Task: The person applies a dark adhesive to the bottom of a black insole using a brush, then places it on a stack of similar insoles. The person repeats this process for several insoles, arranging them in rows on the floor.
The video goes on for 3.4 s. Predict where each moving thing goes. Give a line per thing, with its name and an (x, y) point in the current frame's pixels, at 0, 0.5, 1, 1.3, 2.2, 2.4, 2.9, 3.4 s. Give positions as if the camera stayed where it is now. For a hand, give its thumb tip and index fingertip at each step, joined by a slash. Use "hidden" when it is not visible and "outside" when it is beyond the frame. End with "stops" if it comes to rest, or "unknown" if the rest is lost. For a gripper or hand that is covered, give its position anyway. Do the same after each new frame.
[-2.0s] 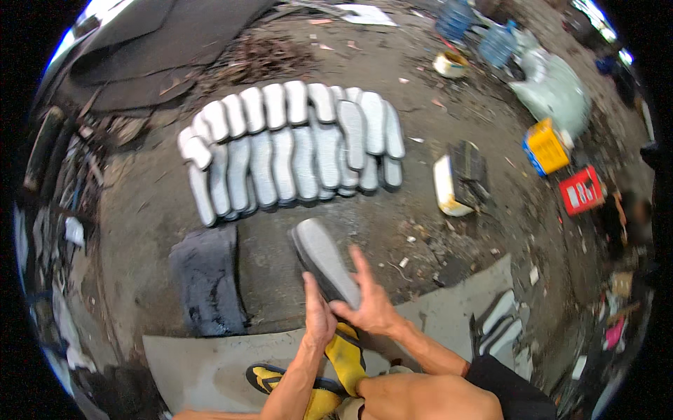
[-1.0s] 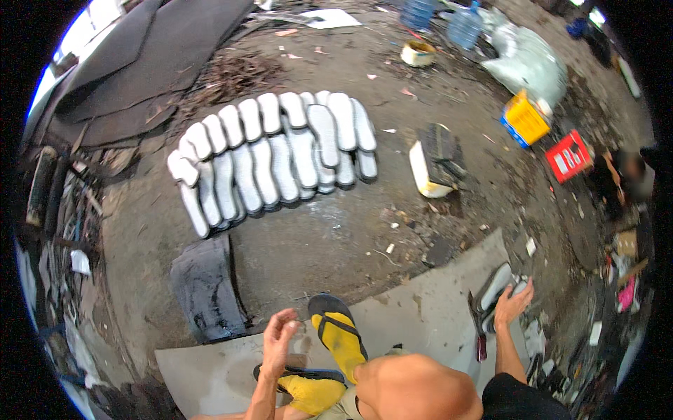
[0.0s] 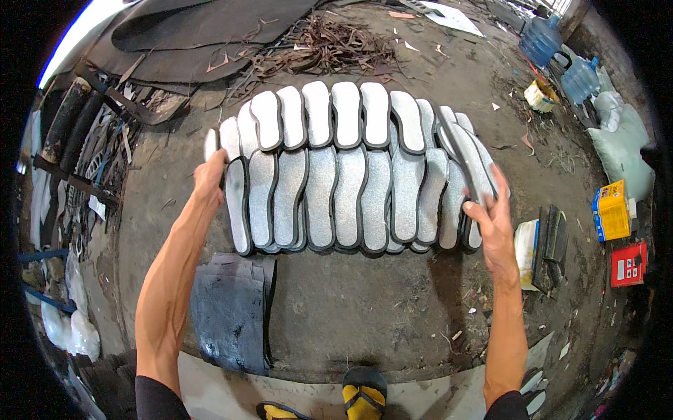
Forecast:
stack of white-topped black insoles: (472, 168) (472, 161) (480, 166) (489, 192) (364, 303) (375, 304) (365, 315) (394, 306)
stack of white-topped black insoles: (213, 147) (265, 111) (268, 89) (286, 110) (285, 90) (251, 123) (332, 311) (318, 326)
left hand: (227, 153)/(227, 164) (279, 128)/(253, 133) (285, 107)/(266, 121) (293, 105)/(275, 121) (294, 79)/(295, 95) (256, 134)/(266, 145) (344, 339)/(309, 315) (329, 344)/(291, 311)
right hand: (470, 204)/(490, 165) (470, 194)/(498, 162) (470, 186)/(501, 160) (506, 213)/(505, 197) (379, 347)/(391, 315) (383, 351)/(408, 311) (374, 363)/(379, 330) (418, 351)/(417, 318)

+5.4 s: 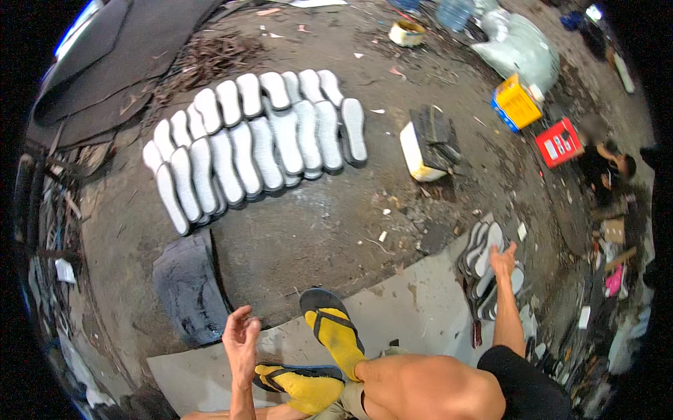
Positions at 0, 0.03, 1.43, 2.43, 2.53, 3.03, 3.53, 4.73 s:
stack of white-topped black insoles: (208, 110) (208, 110) (200, 97) (217, 90) (217, 93) (205, 167) (215, 206) (246, 231)
stack of white-topped black insoles: (276, 90) (276, 90) (276, 67) (247, 79) (256, 77) (277, 41) (242, 204) hidden
left hand: (254, 323)/(248, 310) (256, 324)/(251, 314) (212, 103)/(208, 126) (224, 95)/(227, 102) (212, 97)/(218, 100) (222, 190)/(214, 172) (245, 224)/(227, 224) (272, 249)/(241, 237)
right hand: (495, 245)/(514, 240) (495, 243)/(513, 236) (277, 85)/(289, 59) (256, 100)/(262, 76) (267, 91)/(273, 70) (294, 52)/(302, 47) (264, 238)/(271, 211) (364, 245)/(357, 238)

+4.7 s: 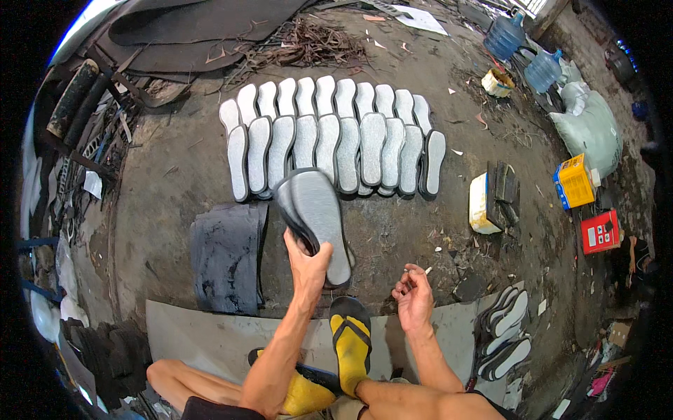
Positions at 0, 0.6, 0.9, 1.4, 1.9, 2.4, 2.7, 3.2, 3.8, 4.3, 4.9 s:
stack of white-topped black insoles: (313, 223) (333, 256) (333, 253) (334, 260) (344, 251) (434, 300) (519, 325) (466, 357) stops
single white-topped black insole: hidden hidden hidden hidden hidden hidden (442, 328) (442, 328) (436, 332) (416, 335) (465, 358)
dark rubber scrap: (469, 287) (469, 287) (469, 287) (469, 287) (469, 287) (469, 287) (469, 287) (469, 287) (408, 276) (353, 263) (348, 298)
left hand: (329, 247)/(300, 225) (326, 280)/(322, 230) (330, 285)/(323, 232) (345, 277)/(320, 242) (320, 275)/(317, 237) (394, 347)/(401, 293) (350, 338)/(350, 312) (317, 325)/(314, 312) (332, 308)/(330, 295) (322, 242)/(331, 243) (333, 264)/(345, 274)
right hand: (411, 273)/(406, 265) (368, 260)/(372, 221) (365, 252)/(365, 223) (361, 281)/(346, 232) (378, 280)/(414, 253) (410, 300)/(458, 283) (511, 310)/(533, 309) (446, 350)/(486, 333) (420, 344)/(454, 321) (429, 349)/(430, 308) (469, 371)/(476, 362)

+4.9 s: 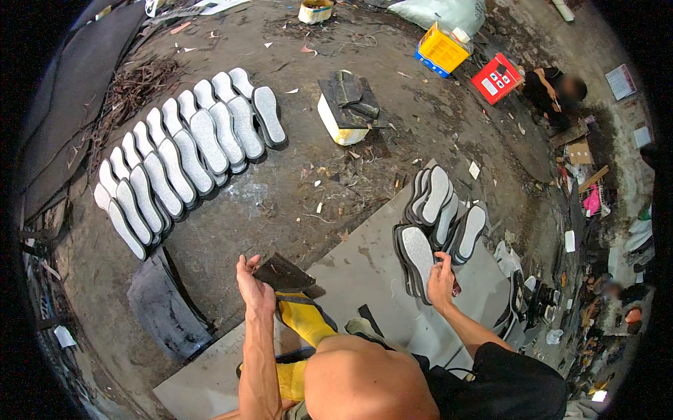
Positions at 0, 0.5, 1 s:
dark rubber scrap: (283, 275) (268, 282) (291, 254)
left hand: (238, 257)/(254, 258) (219, 275)/(233, 273) (239, 273)/(252, 264)
right hand: (435, 268)/(437, 256) (436, 264)/(434, 260) (349, 287)/(348, 273)

